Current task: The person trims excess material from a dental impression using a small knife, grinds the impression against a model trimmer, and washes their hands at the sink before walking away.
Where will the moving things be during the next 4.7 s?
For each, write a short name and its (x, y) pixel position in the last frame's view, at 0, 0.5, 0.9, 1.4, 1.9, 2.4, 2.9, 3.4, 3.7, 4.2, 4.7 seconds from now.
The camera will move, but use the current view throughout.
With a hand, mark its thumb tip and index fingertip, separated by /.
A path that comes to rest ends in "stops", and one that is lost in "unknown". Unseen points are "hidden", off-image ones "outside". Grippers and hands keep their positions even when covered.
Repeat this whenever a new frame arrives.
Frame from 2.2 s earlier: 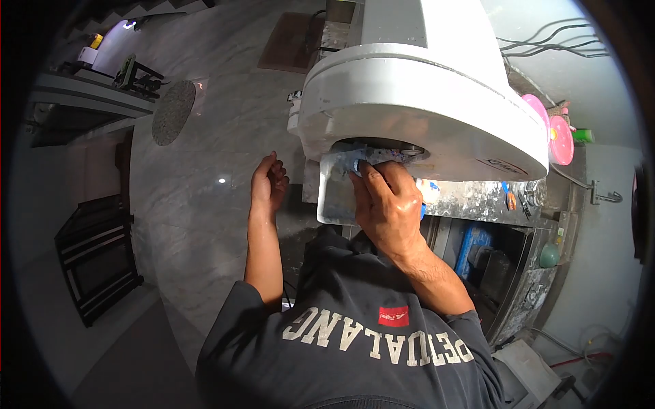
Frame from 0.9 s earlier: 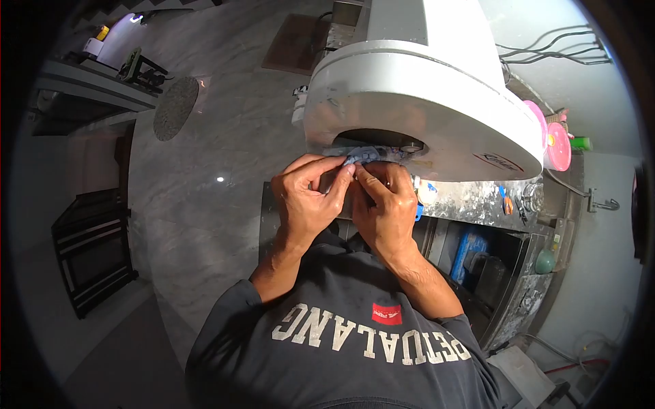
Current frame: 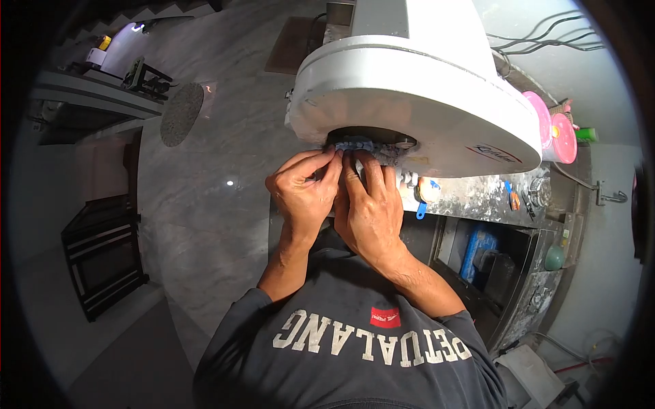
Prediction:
light blue dental cast: (353, 145) (355, 146) (356, 147) (354, 146) (353, 146) (354, 149) (353, 167) (350, 175) (353, 170) (346, 167) (346, 153)
left hand: (334, 152)/(330, 147) (336, 148)/(332, 146) (338, 150)/(330, 148) (334, 149)/(330, 148) (337, 152)/(330, 151) (336, 153)/(330, 157) (345, 179)/(342, 181) (338, 179)/(333, 163) (341, 177)/(334, 164) (336, 171)/(333, 163) (335, 162)/(332, 155)
right hand: (349, 191)/(348, 157) (349, 192)/(349, 155) (350, 193)/(350, 153) (344, 194)/(352, 154) (348, 196)/(350, 156) (347, 197)/(354, 158) (351, 194)/(357, 179) (376, 196)/(370, 181) (380, 184)/(373, 172) (363, 182)/(360, 167) (358, 177)/(356, 155)

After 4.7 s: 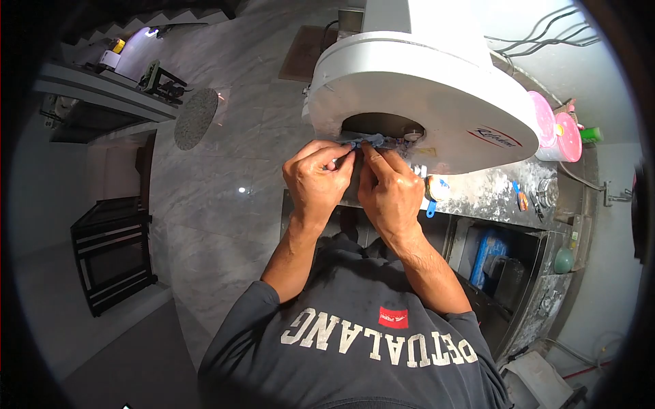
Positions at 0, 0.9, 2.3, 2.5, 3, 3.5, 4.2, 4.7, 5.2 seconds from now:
light blue dental cast: (358, 144) (361, 136) (361, 141) (361, 141) (359, 141) (357, 175) (363, 144) stops
left hand: (348, 153)/(346, 146) (349, 145)/(346, 135) (353, 146)/(347, 141) (355, 146)/(348, 142) (354, 144)/(348, 140) (350, 180)/(346, 171) (357, 151)/(353, 145) (354, 142)/(351, 137) (353, 143)/(351, 139)
right hand: (369, 167)/(368, 145) (372, 172)/(369, 138) (369, 177)/(367, 143) (371, 177)/(367, 143) (375, 177)/(367, 139) (376, 188)/(372, 167) (373, 171)/(368, 153) stops

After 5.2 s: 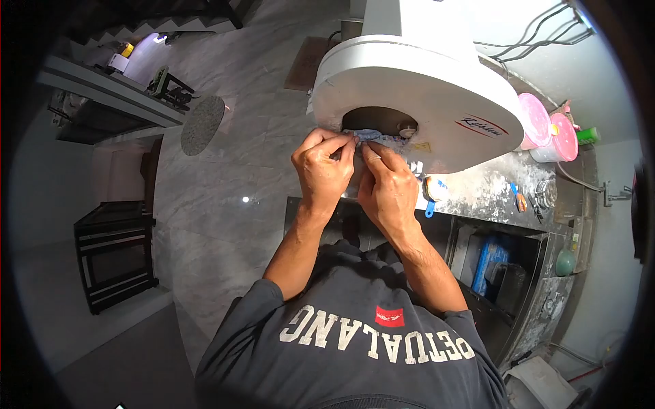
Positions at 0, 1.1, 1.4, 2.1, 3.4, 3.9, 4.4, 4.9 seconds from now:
light blue dental cast: (360, 138) (483, 228) (499, 232) (549, 233) (580, 184) (570, 183) (580, 183) hidden
left hand: (353, 139)/(350, 134) (311, 129)/(305, 118) (311, 105)/(300, 95) (278, 154)/(261, 146) (558, 200)/(558, 191) (580, 207)/(582, 206) (580, 177)/(580, 182) (584, 187)/(578, 174)
right hand: (371, 170)/(368, 145) (480, 233)/(486, 231) (494, 240)/(498, 239) (550, 240)/(548, 236) (583, 184)/(581, 179) (573, 181)/(571, 179) (583, 182)/(578, 183) (572, 176)/(568, 173)

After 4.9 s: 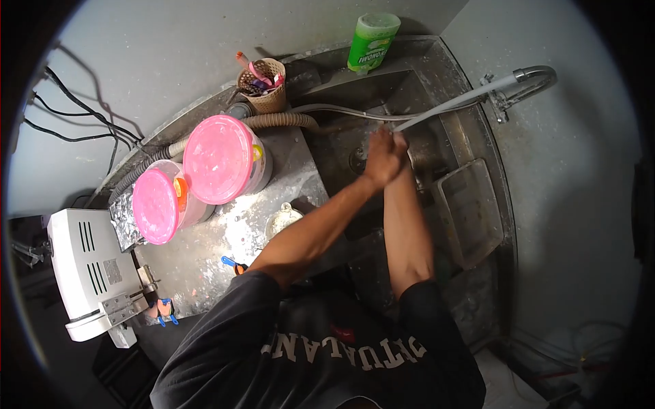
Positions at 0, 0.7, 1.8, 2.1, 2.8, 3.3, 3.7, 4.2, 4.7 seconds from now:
light blue dental cast: hidden hidden (390, 130) (383, 130) (367, 132) (355, 133) (299, 173) (229, 230) (179, 276)
left hand: (402, 141)/(385, 122) (387, 121)/(386, 126) (377, 131)/(385, 128) (378, 119)/(383, 118) (382, 133)/(383, 138) (363, 121)/(367, 119) (349, 140)/(352, 135) (214, 255)/(209, 253) (178, 279)/(176, 260)
right hand: (388, 126)/(379, 125) (389, 127)/(383, 121) (391, 136)/(394, 127) (389, 138)/(378, 134) (428, 152)/(430, 146) (510, 116)/(514, 111) (500, 115)/(504, 110) (453, 150)/(457, 146) (235, 278)/(237, 267)

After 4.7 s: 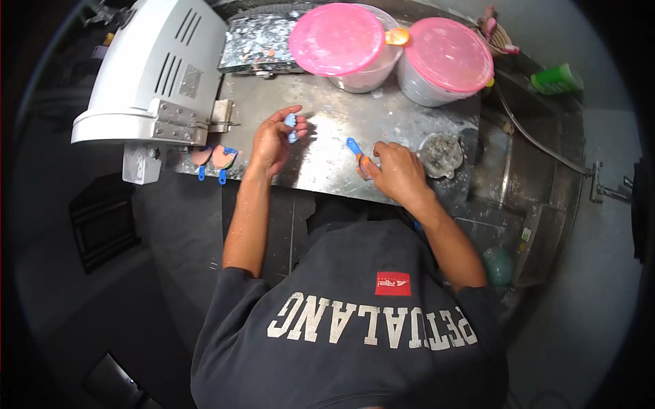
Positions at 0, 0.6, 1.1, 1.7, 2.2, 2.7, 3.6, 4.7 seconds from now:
light blue dental cast: (292, 127) (281, 126) hidden hidden hidden (225, 238) (199, 322) (116, 219)
blue-handled tray with orange dental impression: (361, 161) (353, 155) (363, 158) (507, 161) (597, 162) (562, 137) (186, 229) hidden
left hand: (290, 128)/(300, 109) (278, 123)/(289, 104) (295, 128)/(288, 119) (438, 143)/(434, 141) (312, 138)/(314, 143) (228, 221)/(237, 224) (198, 319)/(196, 315) (123, 235)/(113, 217)
right hand: (372, 165)/(380, 155) (356, 168)/(364, 156) (350, 164)/(360, 157) (523, 158)/(509, 156) (605, 159)/(602, 156) (570, 133)/(563, 133) (181, 229)/(181, 230) (159, 221)/(163, 215)

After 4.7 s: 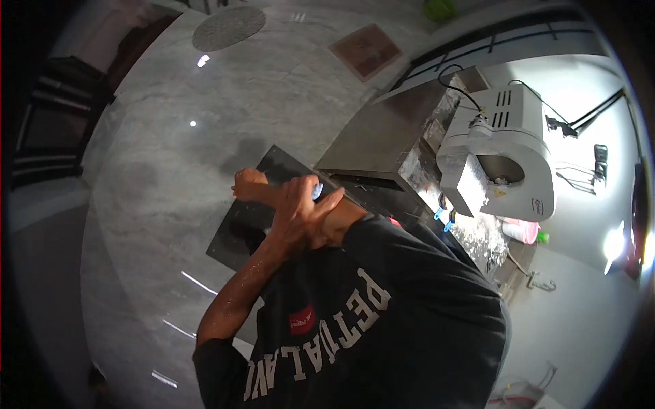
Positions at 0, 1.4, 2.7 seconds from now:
light blue dental cast: (317, 191) (138, 293) hidden
blue-handled tray with orange dental impression: hidden (157, 128) (55, 336)
left hand: (340, 235)/(340, 190) (134, 283)/(142, 289) (108, 362)/(109, 359)
right hand: (243, 195)/(253, 191) (161, 115)/(169, 117) (52, 335)/(53, 332)

